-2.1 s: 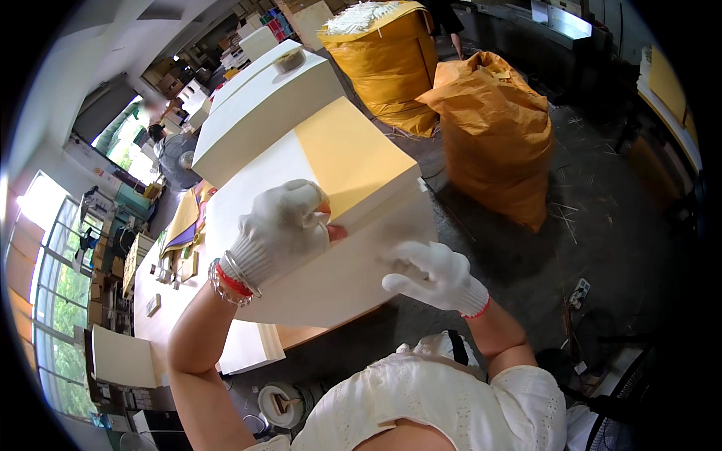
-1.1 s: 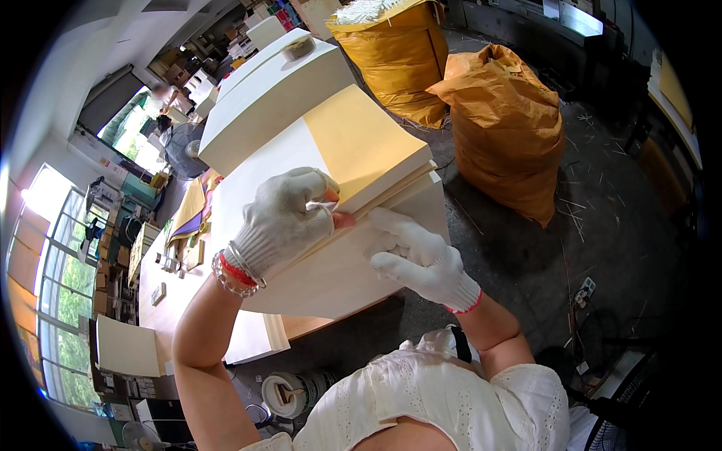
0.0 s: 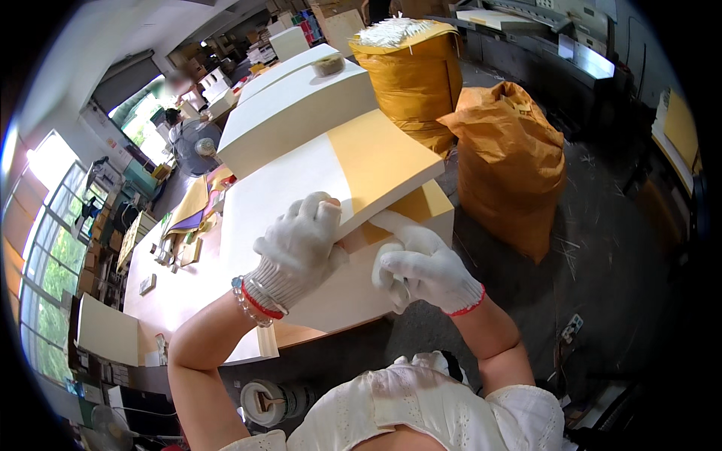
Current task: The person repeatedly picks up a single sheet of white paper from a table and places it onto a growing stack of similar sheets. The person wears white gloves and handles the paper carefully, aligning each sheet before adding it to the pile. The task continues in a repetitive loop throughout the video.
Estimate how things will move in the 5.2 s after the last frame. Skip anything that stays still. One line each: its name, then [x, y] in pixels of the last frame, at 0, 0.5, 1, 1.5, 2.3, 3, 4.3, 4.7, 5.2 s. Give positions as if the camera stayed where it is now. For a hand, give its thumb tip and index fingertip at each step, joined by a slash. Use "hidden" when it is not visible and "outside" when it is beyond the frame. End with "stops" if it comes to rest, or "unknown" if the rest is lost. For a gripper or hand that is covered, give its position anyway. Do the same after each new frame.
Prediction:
batch of white paper sheets: [322, 186] [167, 171] [150, 177] [145, 210] [227, 313] [237, 317] [245, 322] stops
batch of white paper sheets: [395, 220] [395, 220] [395, 220] [395, 220] [395, 220] [395, 220] [395, 220] [395, 220] [318, 201]
yellow paper strip: [380, 158] hidden hidden hidden [226, 270] [231, 274] [254, 241] [232, 217] [232, 217]
left hand: [338, 234]/[333, 211] [134, 183]/[137, 175] [111, 185]/[116, 178] [128, 209]/[126, 208] [212, 327]/[208, 320] [230, 363]/[224, 356] [240, 261]/[231, 248] [215, 251]/[215, 242] [366, 264]/[359, 231]
right hand: [390, 260]/[365, 222] [289, 303]/[270, 257] [243, 322]/[223, 290] [176, 274]/[148, 239] [269, 322]/[273, 312] [283, 357]/[271, 333] [271, 360]/[268, 340] [290, 363]/[293, 348] [351, 332]/[356, 313]

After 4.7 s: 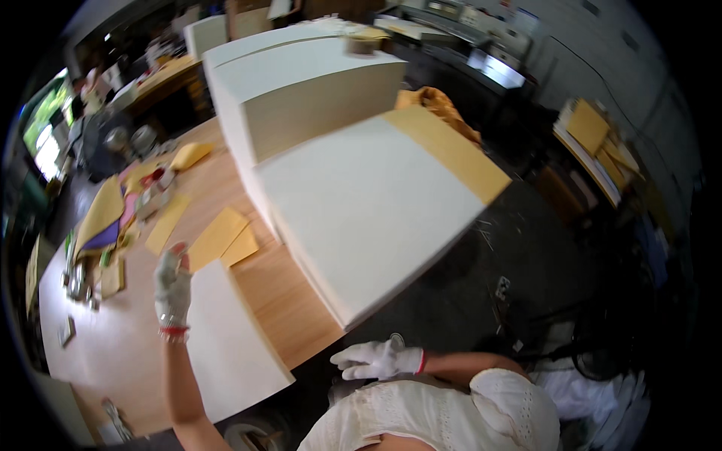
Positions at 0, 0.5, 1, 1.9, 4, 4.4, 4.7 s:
batch of white paper sheets: [378, 203] [385, 172] [402, 169] [404, 165] [211, 348] stops
yellow paper strip: [451, 152] [451, 152] [459, 158] [454, 158] [181, 296] [181, 299] [179, 305]
left hand: [183, 261]/[182, 246] [465, 226]/[447, 200] [461, 214]/[455, 198] [449, 220]/[451, 194] [203, 357]/[180, 350] [212, 412]/[200, 399] [211, 412]/[205, 405]
right hand: [346, 376]/[333, 358] [457, 294]/[440, 281] [489, 266]/[471, 254] [484, 270]/[471, 257] [253, 349]/[252, 338] [289, 383]/[267, 359] [289, 379]/[270, 365]

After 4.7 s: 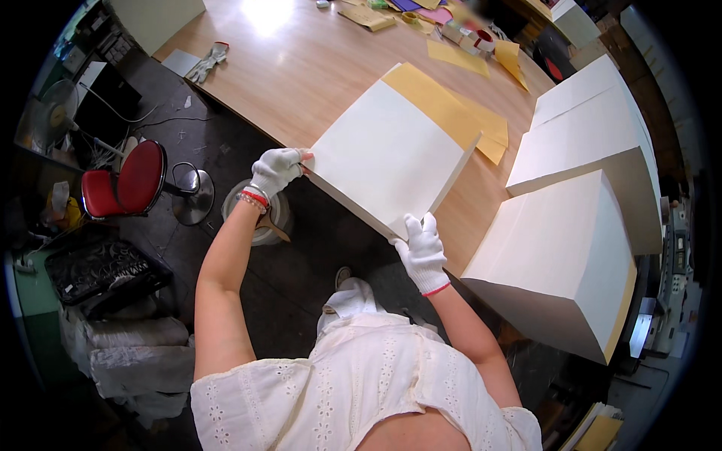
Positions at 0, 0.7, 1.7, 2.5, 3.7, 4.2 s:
batch of white paper sheets: [393, 152] [397, 148] [428, 232] stops
batch of white paper sheets: [606, 265] [606, 265] [606, 265] [619, 298] stops
yellow paper strip: [432, 101] [436, 102] [488, 115] hidden hidden hidden
left hand: [305, 164]/[310, 156] [306, 175]/[310, 147] [469, 104]/[466, 89] [589, 332]/[601, 324] [592, 334]/[601, 320] [586, 336]/[603, 326]
right hand: [394, 241]/[408, 216] [389, 247]/[405, 220] [461, 334]/[475, 317] [563, 363]/[566, 356] [573, 364]/[579, 349] [569, 365]/[576, 350]

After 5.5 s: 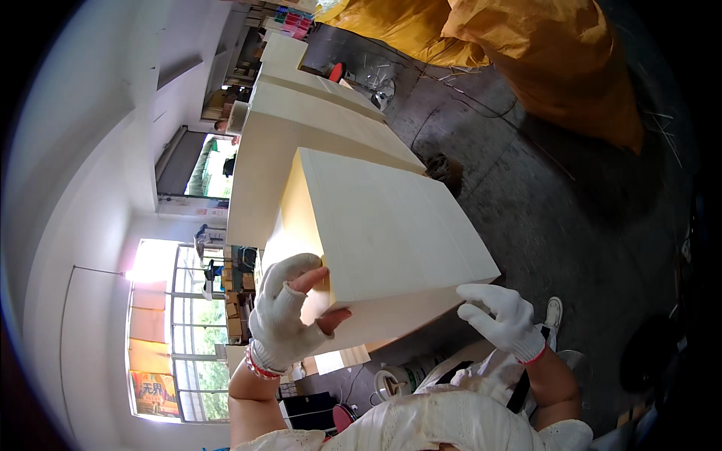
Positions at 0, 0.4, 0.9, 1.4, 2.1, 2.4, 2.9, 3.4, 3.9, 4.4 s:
batch of white paper sheets: [288, 242] [288, 242] [289, 257] [289, 258] [292, 265] [277, 284] [251, 301] [204, 311] [212, 349] [311, 335]
yellow paper strip: [301, 220] [301, 220] [295, 239] [293, 246] [312, 253] [295, 243] [230, 228] [197, 301] [187, 331] [288, 307]
left hand: [353, 314]/[323, 268] [343, 313]/[319, 264] [305, 159]/[301, 149] [301, 166]/[294, 147] [284, 157]/[269, 139] [261, 252]/[235, 206] [246, 278]/[238, 273] [179, 327]/[174, 323] [198, 345]/[192, 347] [299, 326]/[286, 321]
right hand: [463, 311]/[465, 290] [469, 304]/[471, 284] [485, 303]/[488, 283] [486, 297]/[489, 279] [346, 261]/[325, 247] [337, 261]/[308, 252] [314, 300]/[298, 290] [312, 361]/[289, 349] [276, 360]/[258, 336] [344, 340]/[347, 328]

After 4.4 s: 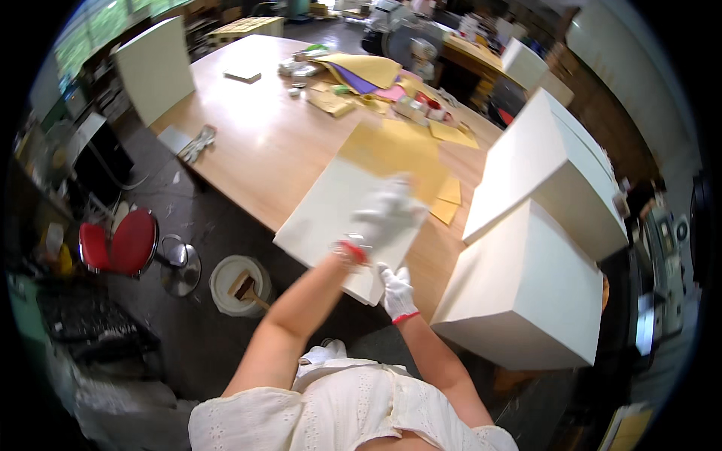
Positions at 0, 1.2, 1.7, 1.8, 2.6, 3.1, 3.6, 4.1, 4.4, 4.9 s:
batch of white paper sheets: [361, 209] [358, 223] [356, 225] [355, 225] [360, 220] stops
yellow paper strip: [395, 160] [385, 176] [386, 178] [384, 179] [385, 175] [392, 179] [405, 135] [421, 148] stops
left hand: [411, 210]/[401, 179] [286, 245]/[294, 227] [281, 241]/[292, 228] [278, 240]/[293, 228] [303, 228]/[303, 209] [357, 206]/[353, 170] [359, 173]/[347, 147] [303, 207]/[297, 194] [306, 202]/[303, 188] [297, 229]/[284, 220]
right hand: [382, 265]/[388, 256] [365, 302]/[383, 274] [366, 300]/[383, 275] [366, 300]/[383, 274] [372, 294]/[395, 272] [375, 282]/[402, 270] [379, 284]/[402, 277] [372, 271]/[390, 269] [362, 274]/[388, 267] [362, 277]/[377, 279]

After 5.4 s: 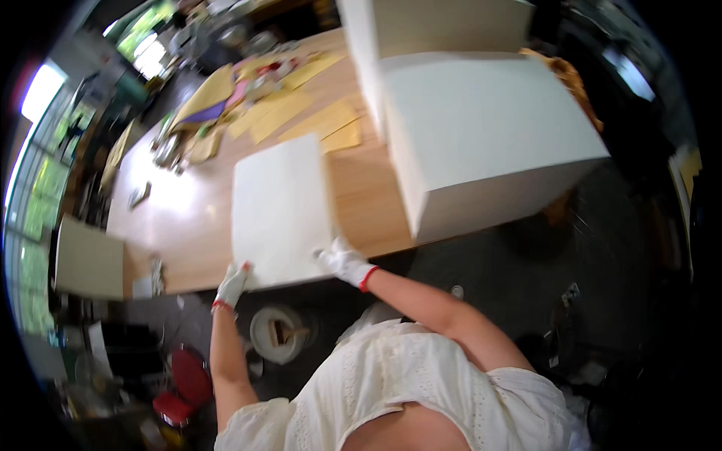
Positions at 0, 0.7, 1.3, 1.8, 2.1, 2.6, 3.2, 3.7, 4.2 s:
batch of white paper sheets: [282, 212] [336, 254] stops
batch of white paper sheets: [491, 118] [491, 118] [507, 103] [506, 100] [508, 99] [484, 92] [498, 94] [497, 92] [492, 100]
left hand: [250, 260]/[244, 261] [559, 173]/[573, 152] [555, 157]/[563, 144] [556, 153]/[562, 139] [560, 156]/[580, 129] [544, 129]/[548, 106] [542, 138]/[550, 123] [545, 142]/[549, 126] [542, 157]/[542, 136]
right hand: [321, 254]/[334, 241] [496, 237]/[483, 226] [554, 220]/[538, 204] [586, 204]/[568, 179] [588, 172]/[562, 151] [590, 150]/[570, 127] [581, 171]/[578, 155] [608, 189]/[613, 184] [593, 208]/[599, 203]

